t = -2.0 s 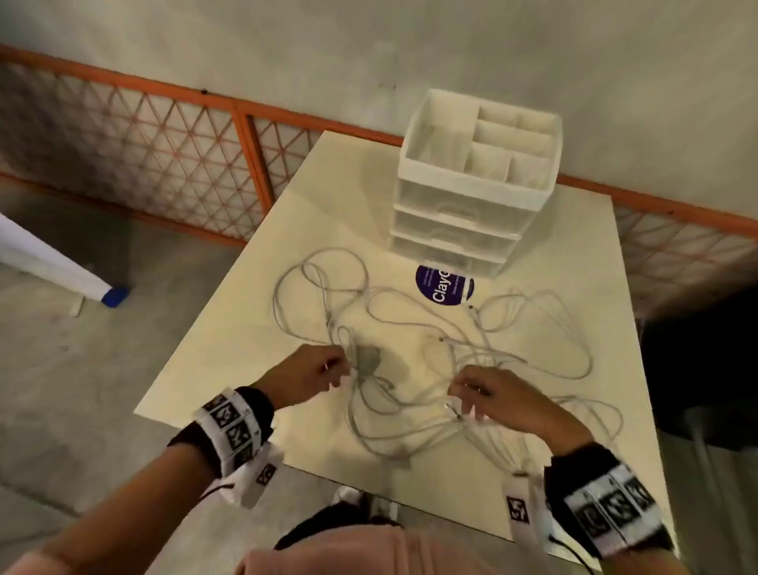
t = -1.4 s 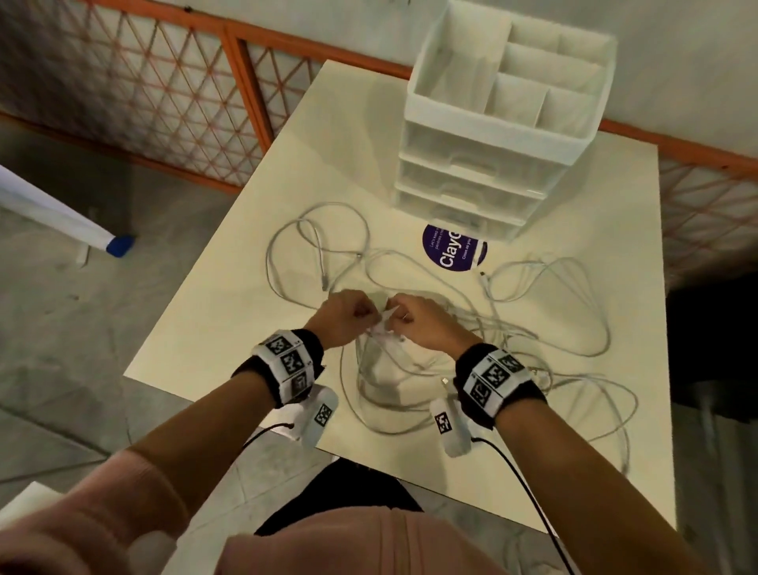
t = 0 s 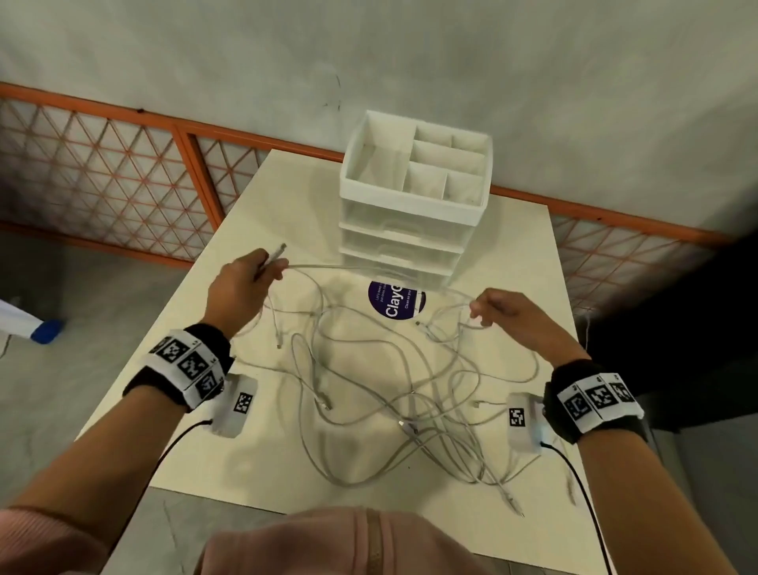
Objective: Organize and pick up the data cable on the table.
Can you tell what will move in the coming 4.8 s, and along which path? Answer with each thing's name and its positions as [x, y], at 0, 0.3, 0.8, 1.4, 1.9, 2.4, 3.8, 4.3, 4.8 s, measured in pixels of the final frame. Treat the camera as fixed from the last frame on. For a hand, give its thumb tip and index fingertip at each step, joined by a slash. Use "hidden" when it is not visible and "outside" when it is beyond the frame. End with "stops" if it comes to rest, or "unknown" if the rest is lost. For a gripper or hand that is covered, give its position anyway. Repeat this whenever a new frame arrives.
bunch of white data cables: [397, 368] [400, 360] [396, 365] [400, 358] [406, 367] [409, 362] [404, 351] [418, 354] [415, 347]
left hand: [283, 260]/[276, 277] [376, 279]/[386, 262] [338, 228]/[322, 248] [376, 260]/[351, 259] [381, 288]/[367, 286] [426, 291]/[424, 310] [330, 233]/[313, 250] [426, 286]/[432, 278] [414, 269]/[420, 285]
right hand: [472, 303]/[473, 318] [414, 282]/[410, 299] [469, 337]/[480, 359] [462, 329]/[495, 314] [496, 344]/[499, 345] [469, 291]/[471, 293] [469, 311]/[493, 338] [429, 240]/[430, 278] [437, 237]/[443, 258]

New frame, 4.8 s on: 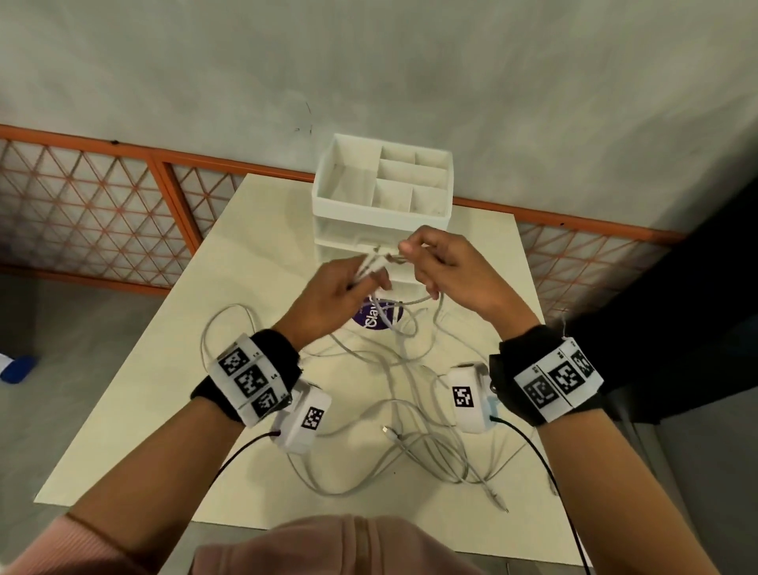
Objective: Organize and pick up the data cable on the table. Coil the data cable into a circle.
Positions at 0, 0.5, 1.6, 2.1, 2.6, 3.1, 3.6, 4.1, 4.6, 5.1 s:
bunch of white data cables: [388, 350] [400, 345] [395, 358] [390, 351] [390, 365] [386, 374] [374, 357] [400, 333] [403, 320] [396, 332]
left hand: [382, 277]/[389, 291] [271, 234]/[272, 247] [332, 295]/[324, 294] [358, 311]/[345, 297] [359, 285]/[360, 305] [366, 275]/[385, 290] [356, 238]/[363, 259] [388, 306]/[376, 273] [331, 247]/[311, 263] [385, 269]/[373, 236]
right hand: [400, 245]/[408, 264] [465, 278]/[475, 297] [400, 355]/[404, 343] [400, 310]/[403, 329] [443, 280]/[439, 298] [380, 344]/[389, 348] [354, 350]/[361, 362] [408, 305]/[423, 325] [456, 303]/[473, 317] [436, 257]/[437, 275]

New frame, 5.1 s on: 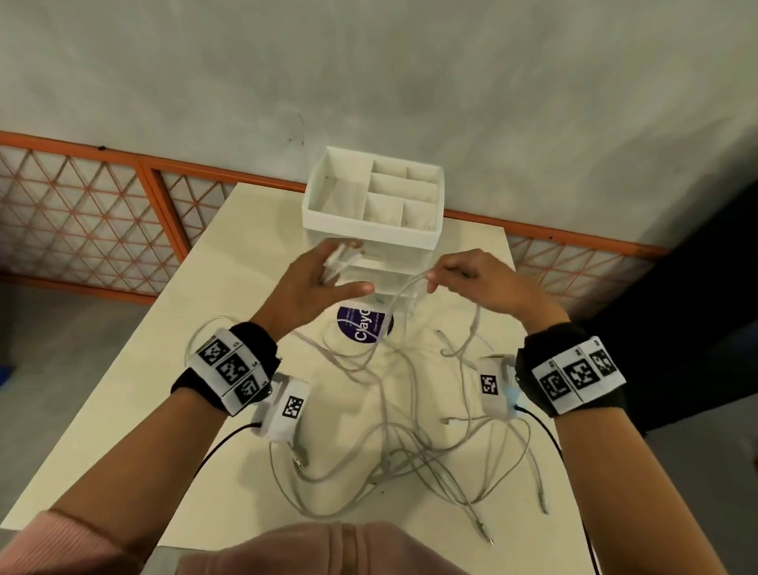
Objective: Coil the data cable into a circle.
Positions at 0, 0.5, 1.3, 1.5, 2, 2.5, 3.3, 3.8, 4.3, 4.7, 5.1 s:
bunch of white data cables: [385, 350] [387, 324] [371, 356] [355, 363] [338, 376] [361, 376] [369, 339] [389, 335] [399, 332] stops
left hand: [374, 286]/[363, 252] [357, 215]/[354, 243] [324, 278]/[304, 287] [328, 300]/[308, 298] [314, 350]/[297, 340] [366, 303]/[362, 323] [325, 203]/[330, 225] [366, 287]/[363, 291] [355, 265]/[343, 272] [337, 249]/[332, 240] [368, 277]/[362, 265]
right hand: [426, 273]/[427, 292] [422, 326]/[433, 333] [441, 330]/[441, 309] [377, 381]/[372, 380] [306, 447]/[308, 439] [361, 296]/[370, 287] [377, 360]/[389, 360] [382, 303]/[389, 299] [413, 328]/[410, 318] [451, 352]/[460, 357] [400, 333]/[415, 265]

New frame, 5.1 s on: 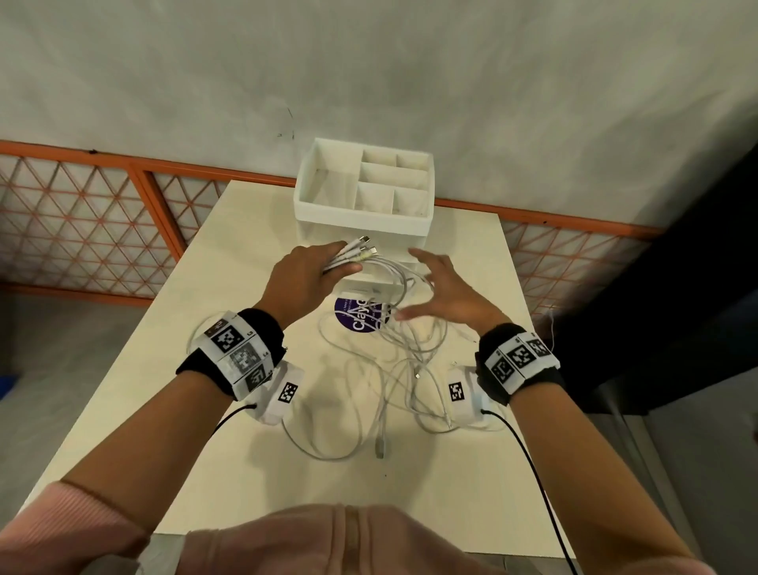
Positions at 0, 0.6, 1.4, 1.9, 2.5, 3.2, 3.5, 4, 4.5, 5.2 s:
bunch of white data cables: [397, 320] [391, 307] [393, 299] [385, 290] [384, 290] [359, 309] [372, 313] [369, 291] [347, 285] [346, 315]
left hand: [360, 262]/[354, 252] [311, 264]/[290, 264] [353, 252]/[341, 264] [335, 228]/[325, 219] [360, 227]/[351, 211] [356, 251]/[362, 217] [369, 240]/[380, 208] [350, 243]/[352, 235] [307, 248]/[294, 237] [322, 286]/[306, 274]
right hand: [396, 317]/[408, 251] [408, 295]/[407, 307] [417, 280]/[417, 280] [434, 305]/[436, 305] [385, 276]/[386, 278] [390, 243]/[388, 267] [386, 264]/[382, 287] [412, 295]/[408, 299] [441, 334]/[445, 335] [396, 389]/[383, 372]

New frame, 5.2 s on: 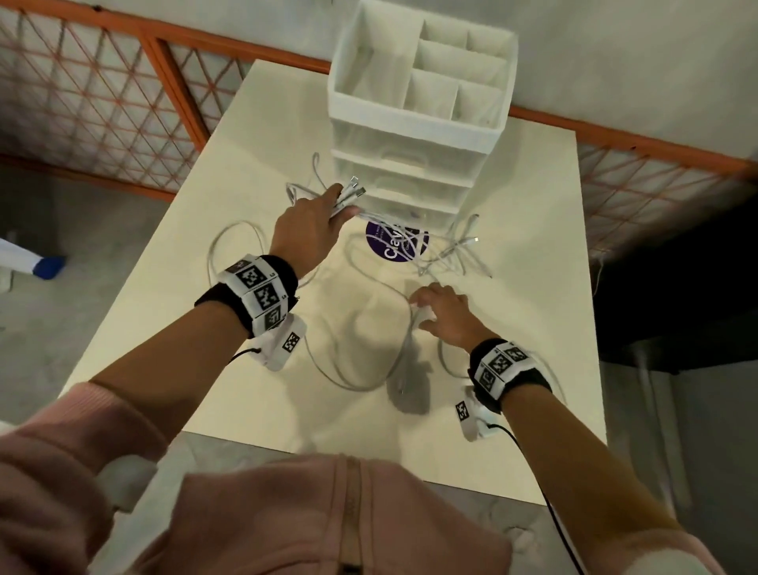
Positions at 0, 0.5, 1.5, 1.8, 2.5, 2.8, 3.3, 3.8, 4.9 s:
bunch of white data cables: [379, 243] [377, 265] [363, 253] [353, 260] [370, 251] [401, 269] [391, 254] [376, 272] [371, 287]
left hand: [354, 207]/[338, 190] [360, 250]/[347, 235] [381, 193]/[374, 230] [345, 144]/[340, 188] [314, 105]/[308, 149] [458, 228]/[450, 239] [376, 153]/[370, 168] [409, 235]/[404, 254] [411, 234]/[424, 266]
right hand: [424, 327]/[412, 307] [410, 371]/[403, 365] [414, 182]/[384, 219] [382, 225]/[382, 268] [527, 267]/[523, 286] [473, 222]/[474, 240] [512, 278]/[520, 283] [455, 370]/[454, 364] [433, 220]/[432, 202]

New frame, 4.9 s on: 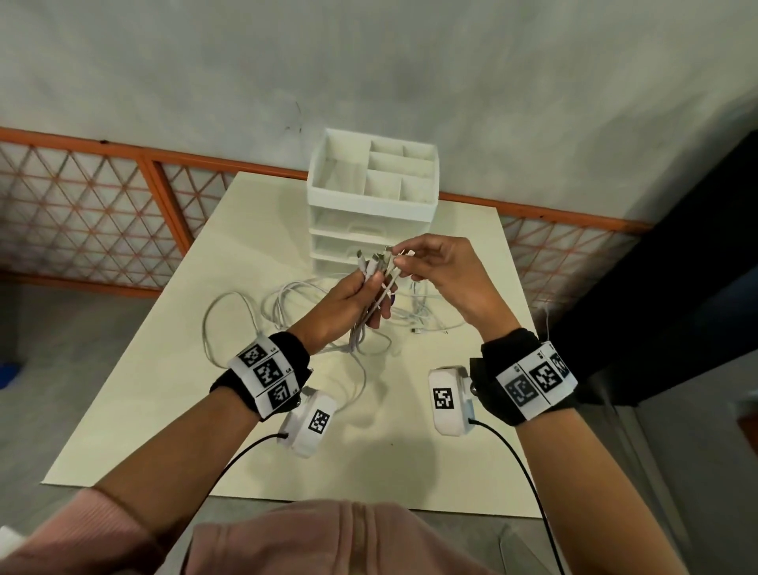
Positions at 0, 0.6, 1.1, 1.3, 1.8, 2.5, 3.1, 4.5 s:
bunch of white data cables: [355, 314] [366, 313] [362, 314] [365, 314] [370, 317] [370, 314] [367, 290] [360, 239]
left hand: [381, 271]/[393, 294] [391, 263]/[407, 285] [389, 259]/[389, 286] [399, 271]/[407, 282] [403, 284]/[399, 301] [398, 283]/[398, 303] [365, 215]/[375, 244] [285, 236]/[282, 254]
right hand: [395, 259]/[393, 249] [397, 258]/[393, 240] [394, 253]/[394, 239] [392, 257]/[391, 232] [393, 266]/[387, 246] [380, 262]/[373, 249] [345, 324]/[346, 325] [433, 255]/[446, 277]

